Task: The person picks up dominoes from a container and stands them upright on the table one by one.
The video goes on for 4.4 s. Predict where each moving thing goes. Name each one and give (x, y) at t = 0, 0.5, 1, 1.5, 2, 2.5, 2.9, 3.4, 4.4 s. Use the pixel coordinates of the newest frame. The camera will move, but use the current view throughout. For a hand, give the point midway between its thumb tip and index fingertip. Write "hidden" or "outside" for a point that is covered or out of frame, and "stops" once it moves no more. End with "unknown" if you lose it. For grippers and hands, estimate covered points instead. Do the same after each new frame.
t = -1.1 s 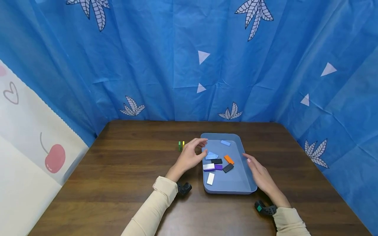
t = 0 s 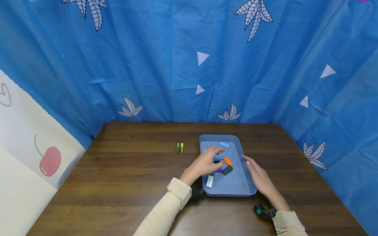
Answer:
left hand: (225, 158) (228, 162) (228, 170) (229, 173) (228, 170) (228, 171) (229, 168) (226, 168) (225, 169)

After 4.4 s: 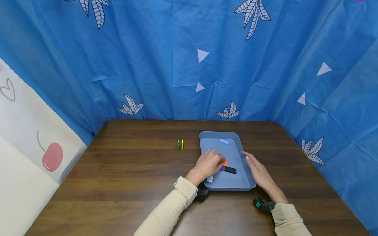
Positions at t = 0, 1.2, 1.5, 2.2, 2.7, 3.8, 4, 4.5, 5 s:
orange domino: (225, 163) (222, 159) (222, 160) (225, 160) (226, 158) (220, 155) (218, 154) (213, 153) (204, 148)
left hand: (225, 164) (223, 162) (224, 164) (228, 165) (228, 163) (221, 160) (219, 158) (214, 157) (205, 152)

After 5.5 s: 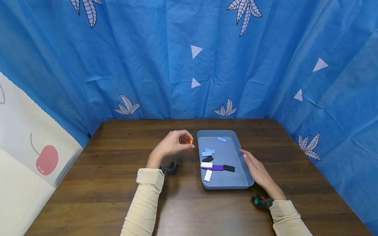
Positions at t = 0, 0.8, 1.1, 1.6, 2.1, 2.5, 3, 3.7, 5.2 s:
orange domino: (191, 142) (179, 138) (173, 136) (168, 137) (167, 138) (165, 138) (165, 139) (167, 143) (168, 142)
left hand: (192, 146) (180, 140) (175, 138) (171, 139) (169, 140) (168, 140) (167, 142) (168, 145) (169, 146)

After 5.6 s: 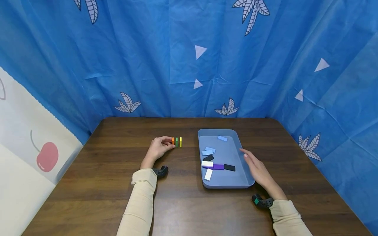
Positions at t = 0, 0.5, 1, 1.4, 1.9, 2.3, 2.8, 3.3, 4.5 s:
left hand: (173, 144) (173, 144) (166, 137) (165, 130) (173, 125) (179, 125) (187, 127) (190, 129) (211, 143)

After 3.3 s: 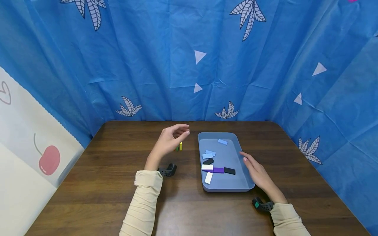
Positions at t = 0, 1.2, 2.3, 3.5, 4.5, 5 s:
purple domino: (219, 170) (219, 170) (219, 170) (220, 170) (222, 164) (219, 159)
left hand: (189, 131) (209, 145) (226, 167) (225, 173) (224, 169) (221, 164)

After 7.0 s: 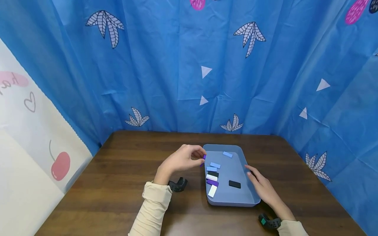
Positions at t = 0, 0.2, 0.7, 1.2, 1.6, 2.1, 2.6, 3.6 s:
purple domino: (204, 159) (199, 158) (198, 156) (194, 153) (189, 151) (185, 150) (183, 150) (178, 149)
left hand: (205, 161) (201, 159) (199, 157) (195, 151) (190, 151) (186, 151) (183, 151) (178, 149)

